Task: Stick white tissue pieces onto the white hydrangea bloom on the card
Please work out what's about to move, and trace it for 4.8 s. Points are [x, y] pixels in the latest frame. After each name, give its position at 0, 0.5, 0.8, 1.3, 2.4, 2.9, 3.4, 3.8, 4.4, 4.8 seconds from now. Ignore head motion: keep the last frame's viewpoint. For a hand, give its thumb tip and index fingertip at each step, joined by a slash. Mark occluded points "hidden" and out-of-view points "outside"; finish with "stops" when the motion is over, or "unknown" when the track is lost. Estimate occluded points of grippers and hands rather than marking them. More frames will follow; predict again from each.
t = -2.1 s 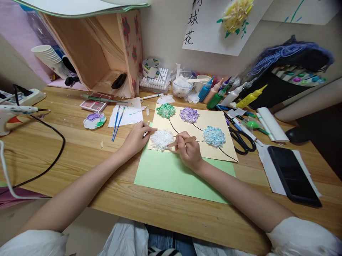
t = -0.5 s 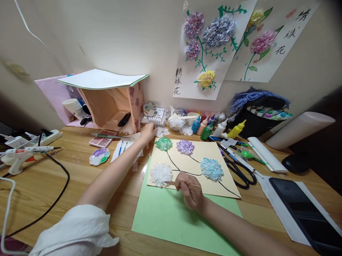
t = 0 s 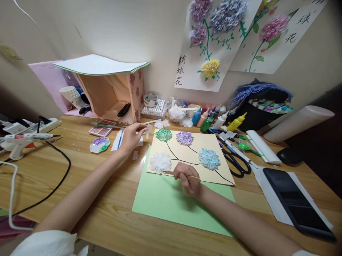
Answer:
wooden craft stick: [182, 175] [172, 181] [173, 177] [178, 175] [173, 172] [176, 176] [172, 180] [172, 173] [178, 180] [172, 187]
small white tissue piece: [148, 128] [149, 158] [153, 179] [160, 174] [158, 172] [158, 175] [157, 174] [157, 173] [157, 173] hidden
left hand: [146, 128]/[147, 128] [146, 158]/[145, 160] [154, 177]/[155, 179] [156, 173]/[156, 176] [150, 159]/[151, 157] [150, 159]/[151, 157] stops
right hand: [180, 174]/[175, 179] [170, 180]/[163, 183] [171, 176]/[165, 179] [176, 173]/[172, 178] [170, 171]/[167, 176] [173, 175]/[168, 180] [169, 178]/[163, 180] [170, 173]/[165, 178] [175, 178]/[169, 183] [169, 182]/[165, 190]

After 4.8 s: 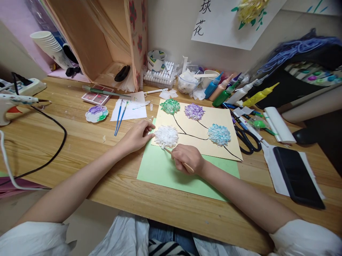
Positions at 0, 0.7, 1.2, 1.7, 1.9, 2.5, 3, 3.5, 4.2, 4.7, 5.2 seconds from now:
wooden craft stick: [180, 159] [179, 147] [176, 148] [180, 148] [178, 147] [202, 143] [189, 136] [197, 137] [198, 129] [198, 132] [199, 136]
left hand: [154, 134]/[155, 130] [154, 134]/[154, 130] [155, 134]/[154, 130] [155, 134]/[155, 129] [155, 134]/[154, 129] [154, 134]/[154, 130] [149, 127]/[152, 124] [165, 141]/[175, 122] [165, 144]/[176, 125] [165, 153]/[178, 139] [164, 143]/[175, 127]
right hand: [176, 155]/[171, 162] [175, 145]/[170, 149] [176, 146]/[172, 152] [179, 145]/[174, 152] [176, 146]/[173, 152] [200, 138]/[193, 143] [194, 129]/[189, 138] [203, 129]/[199, 140] [201, 130]/[198, 128] unknown

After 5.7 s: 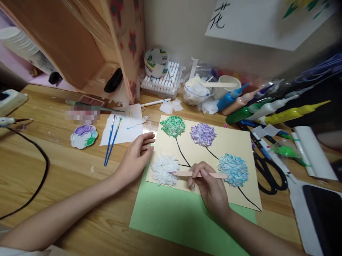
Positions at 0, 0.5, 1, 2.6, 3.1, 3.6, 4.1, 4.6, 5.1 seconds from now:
wooden craft stick: [199, 174] [201, 177] [201, 178] hidden outside outside [181, 239] [183, 251] [174, 255]
cream card with tissue hydrangeas: [202, 157] [203, 161] [201, 153] [211, 156] [215, 157] [215, 166] [208, 153] [198, 156] [174, 139]
left hand: [153, 146]/[154, 134] [160, 153]/[160, 159] [159, 154]/[158, 163] [161, 153]/[163, 142] [156, 155]/[163, 143] [156, 147]/[157, 136] [159, 149]/[161, 141] [156, 157]/[159, 147] [121, 145]/[125, 133]
right hand: [200, 169]/[195, 179] [206, 168]/[204, 183] [207, 166]/[207, 184] unknown

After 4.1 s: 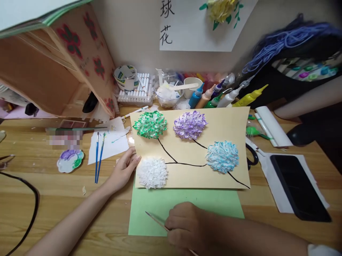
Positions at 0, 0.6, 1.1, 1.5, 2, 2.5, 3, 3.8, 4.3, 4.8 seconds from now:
wooden craft stick: [171, 232] [174, 242] [170, 249] hidden hidden hidden hidden hidden hidden hidden
cream card with tissue hydrangeas: [190, 148] [183, 153] [157, 143] [134, 132] [130, 139] [141, 153] [162, 142] [155, 138] [139, 153] [148, 156]
left hand: [142, 156]/[145, 148] [140, 164]/[144, 153] [103, 161]/[109, 149] [52, 165]/[72, 144] outside/[38, 158] [72, 182]/[89, 161] [73, 167]/[109, 160] [113, 177]/[125, 170] [70, 138]/[82, 142] [99, 119]/[89, 126]
right hand: [174, 255]/[174, 248] [170, 248]/[171, 251] outside/[172, 253] unknown

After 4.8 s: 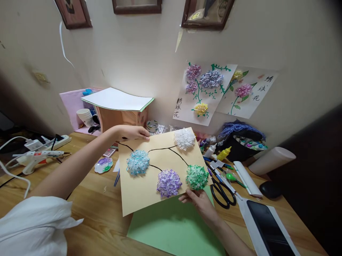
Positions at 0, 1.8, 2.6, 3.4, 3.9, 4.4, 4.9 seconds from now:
cream card with tissue hydrangeas: [160, 166] [120, 187] [175, 188] [177, 185] stops
flower-shaped paint palette: [104, 165] [104, 165] [104, 165] [104, 165] [104, 165] [104, 166] [111, 164]
left hand: [150, 140]/[143, 142] [95, 190]/[98, 185] [161, 204]/[154, 192] [155, 200]/[160, 221] [90, 167]/[91, 171] [98, 167]/[96, 169] [106, 163]/[102, 164]
right hand: [186, 189]/[184, 194] [184, 176]/[181, 175] [218, 200]/[211, 195] [208, 179]/[204, 178] [190, 169]/[186, 161] [181, 168]/[177, 162] [191, 161]/[186, 160]

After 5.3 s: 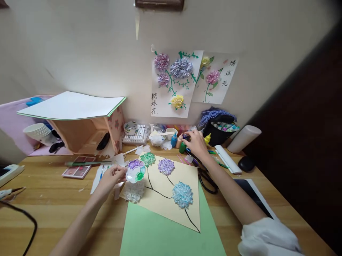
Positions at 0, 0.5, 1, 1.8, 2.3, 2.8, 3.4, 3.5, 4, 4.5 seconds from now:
flower-shaped paint palette: [135, 171] [128, 172] [117, 170] [109, 170] [74, 197] [57, 205] [49, 214] stops
peach paint squeeze bottle: [180, 141] [180, 141] [179, 143] [181, 137] [147, 178] [113, 225] [101, 189] [98, 188] [83, 176] [83, 179]
left hand: [131, 169]/[124, 173] [123, 173]/[119, 174] [112, 172]/[109, 172] [104, 174]/[103, 169] [73, 202]/[76, 197] [68, 205]/[71, 202] [58, 211]/[62, 209] [54, 209]/[55, 206] [81, 190]/[84, 182] [73, 195]/[80, 184]
right hand: [184, 138]/[184, 136] [178, 136]/[180, 131] [172, 138]/[175, 136] [181, 134]/[181, 134] [141, 181]/[142, 177] [98, 243]/[97, 236] [97, 199]/[93, 195] [92, 198]/[92, 191] [70, 192]/[79, 178] [62, 198]/[77, 180]

